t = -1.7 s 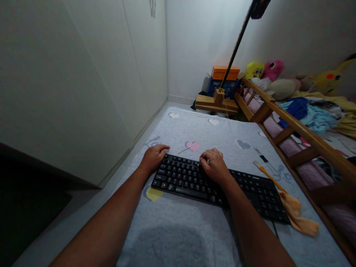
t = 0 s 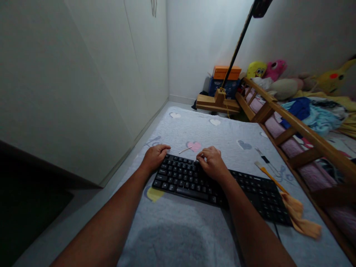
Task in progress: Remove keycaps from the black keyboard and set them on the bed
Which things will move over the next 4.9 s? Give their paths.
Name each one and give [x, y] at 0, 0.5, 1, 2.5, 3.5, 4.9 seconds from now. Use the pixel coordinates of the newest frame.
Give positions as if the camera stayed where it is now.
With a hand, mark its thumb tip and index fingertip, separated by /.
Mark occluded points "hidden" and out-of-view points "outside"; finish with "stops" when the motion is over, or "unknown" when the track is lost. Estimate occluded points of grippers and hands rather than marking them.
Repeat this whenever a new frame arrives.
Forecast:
small thin white-tipped stick: [199, 159] [197, 159] [196, 160] [191, 161] stops
right hand: [199, 158]/[197, 161] [197, 158]/[195, 161] [196, 159]/[194, 162] [190, 161]/[188, 163] [191, 160]/[189, 163] [193, 158]/[191, 161]

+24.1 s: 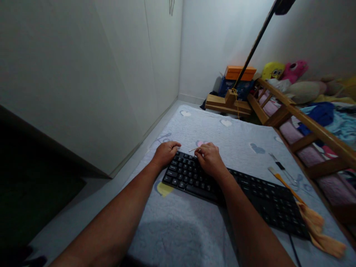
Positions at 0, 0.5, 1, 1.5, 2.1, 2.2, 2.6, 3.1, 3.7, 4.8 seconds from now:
small thin white-tipped stick: [197, 155] [196, 156] [196, 155] [197, 155] [192, 154] [192, 154] [192, 155] [195, 156] [192, 155] [188, 152]
right hand: [197, 153]/[194, 156] [196, 154]/[194, 157] [195, 154]/[194, 158] [196, 154]/[194, 157] [192, 154]/[189, 156] [192, 154]/[189, 156] [191, 156]/[188, 158] [194, 156]/[192, 160] [191, 155]/[189, 158] [188, 151]/[186, 153]

